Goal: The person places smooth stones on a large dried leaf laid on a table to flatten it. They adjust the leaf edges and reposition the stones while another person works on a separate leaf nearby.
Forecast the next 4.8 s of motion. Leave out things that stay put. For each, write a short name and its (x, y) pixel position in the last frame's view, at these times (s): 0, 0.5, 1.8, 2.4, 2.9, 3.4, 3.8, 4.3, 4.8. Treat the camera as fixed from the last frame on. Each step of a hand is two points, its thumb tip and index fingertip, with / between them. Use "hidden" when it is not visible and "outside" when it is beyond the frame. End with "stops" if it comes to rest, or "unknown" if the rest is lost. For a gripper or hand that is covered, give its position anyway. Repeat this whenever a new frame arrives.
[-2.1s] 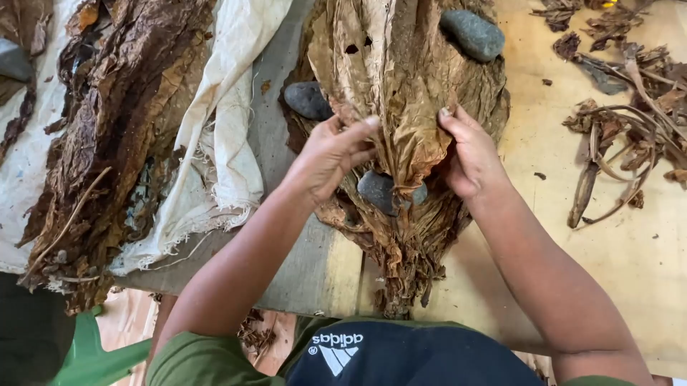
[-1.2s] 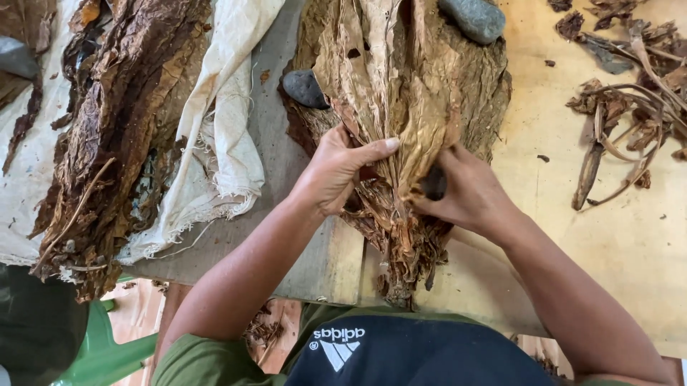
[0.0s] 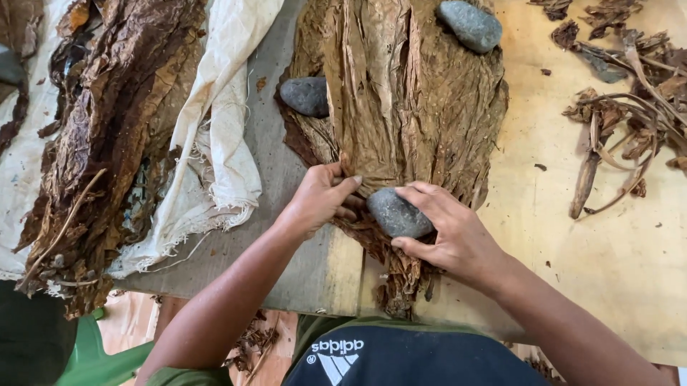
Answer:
large dried tobacco leaf: (381, 86) (382, 84) (391, 85) (397, 79) (398, 77) stops
dark gray teardrop stone: (305, 95) (305, 95) hidden hidden hidden hidden hidden hidden (293, 108)
oblong blue-gray stone: (469, 26) (469, 26) (469, 26) (489, 13) (549, 60) (555, 75) stops
left hand: (361, 177)/(365, 177) (350, 136)/(342, 138) (320, 75)/(290, 69) (339, 51)/(307, 42) (337, 55)/(313, 46) (315, 12)/(314, 21) (293, 48)/(289, 55) (309, 51)/(286, 59) (328, 129)/(320, 120)
right hand: (398, 243)/(397, 188) (420, 137)/(425, 119) (488, 74)/(503, 44) (478, 45)/(504, 18) (527, 82)/(568, 58) (485, 34)/(489, 34) (483, 67)/(487, 75) (472, 56)/(496, 57) (273, 105)/(274, 72)

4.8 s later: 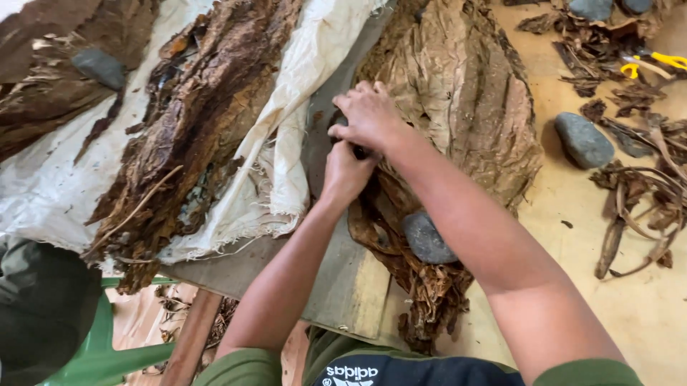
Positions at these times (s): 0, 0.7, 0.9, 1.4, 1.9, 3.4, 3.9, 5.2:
large dried tobacco leaf: (449, 118) (447, 115) (434, 138) (438, 133) (436, 133) (447, 117) (445, 121) (455, 121)
dark gray teardrop stone: (349, 134) (343, 89) (410, 66) (455, 100) (452, 102) (351, 103) (382, 123) (382, 123)
left hand: (377, 156)/(370, 148) (376, 168)/(366, 155) (364, 157)/(364, 155) (371, 201)/(350, 173) (381, 84)/(368, 90) (352, 104)/(352, 109) (343, 79)/(340, 72) (479, 150)/(474, 116)
right hand: (331, 130)/(336, 104) (339, 73)/(334, 67) (437, 47)/(426, 40) (489, 86)/(465, 94) (486, 83)/(462, 90) (342, 115)/(350, 87) (511, 86)/(527, 97) (538, 135)/(542, 139)

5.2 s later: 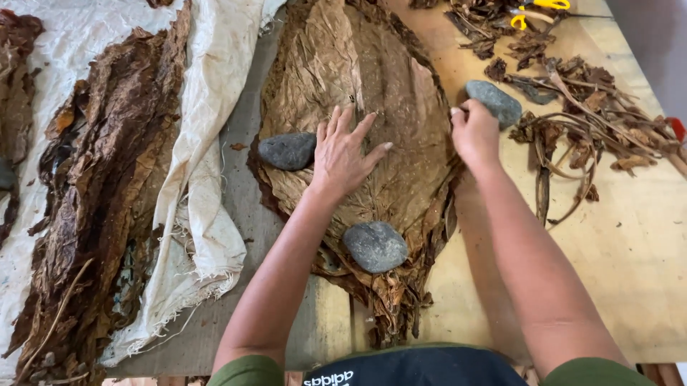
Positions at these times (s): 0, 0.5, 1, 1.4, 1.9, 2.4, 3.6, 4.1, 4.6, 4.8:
oblong blue-gray stone: (494, 103) (494, 103) (484, 99) (443, 109) (427, 127) (432, 132) stops
smooth dark oval stone: (308, 17) (308, 17) (308, 17) (308, 17) (308, 17) (308, 17) hidden (457, 65) (483, 70) (483, 70)
left hand: (391, 151)/(376, 118) (438, 212)/(434, 147) (438, 225)/(446, 159) (446, 224)/(453, 165) (448, 212)/(447, 180) (322, 40)/(299, 30) (326, 95)/(322, 49) outside (294, 19)/(287, 21) (298, 32)/(280, 43)
right hand: (448, 113)/(454, 114) (453, 197)/(462, 187) (478, 124)/(499, 79) (438, 135)/(443, 87) (430, 153)/(425, 108) (376, 24)/(383, 8) unknown

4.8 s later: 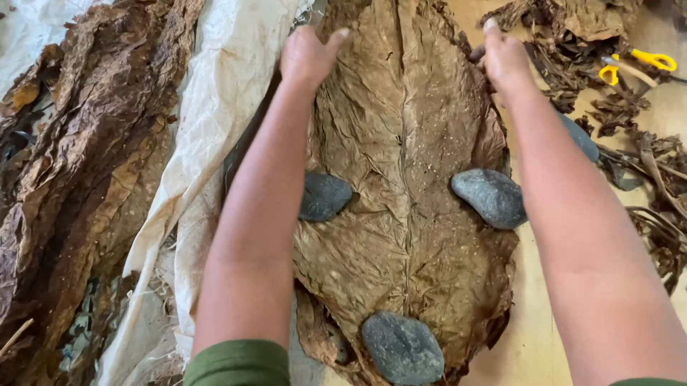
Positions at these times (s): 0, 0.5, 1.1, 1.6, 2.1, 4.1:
large dried tobacco leaf: (404, 166) (405, 165) (402, 164) (402, 162) (404, 169) (415, 177)
left hand: (347, 37)/(320, 45) (319, 74)/(312, 83) (313, 122)/(292, 128) (287, 128)/(274, 131) (374, 33)/(359, 36) unknown
right hand: (490, 26)/(473, 60) (477, 80)/(481, 100) (489, 116)/(491, 127) (480, 123)/(486, 126) (477, 53)/(475, 52) (393, 40)/(392, 42)

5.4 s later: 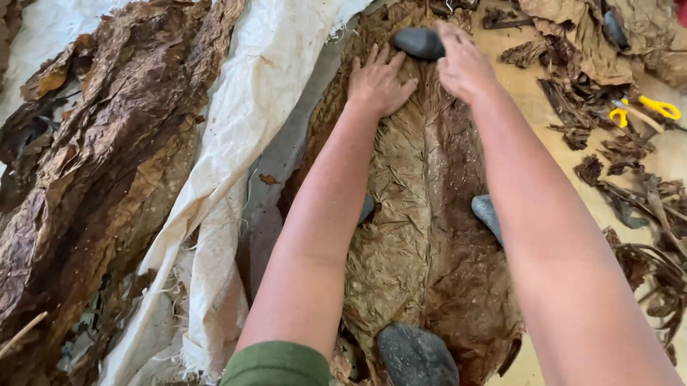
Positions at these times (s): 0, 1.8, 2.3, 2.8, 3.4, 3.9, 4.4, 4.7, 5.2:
large dried tobacco leaf: (427, 188) (425, 204) stops
right hand: (449, 68)/(441, 22) (594, 255)/(593, 238) (591, 253)/(591, 239) (597, 261)/(592, 248) (563, 252)/(558, 238) unknown

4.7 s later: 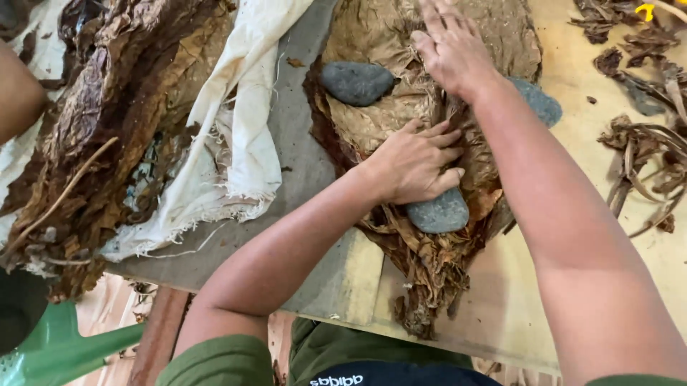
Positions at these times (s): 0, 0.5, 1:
left hand: (467, 174)/(463, 151) (467, 174)/(454, 154) (468, 174)/(447, 167)
right hand: (414, 32)/outside (396, 50)/(411, 20) (439, 94)/(431, 60)

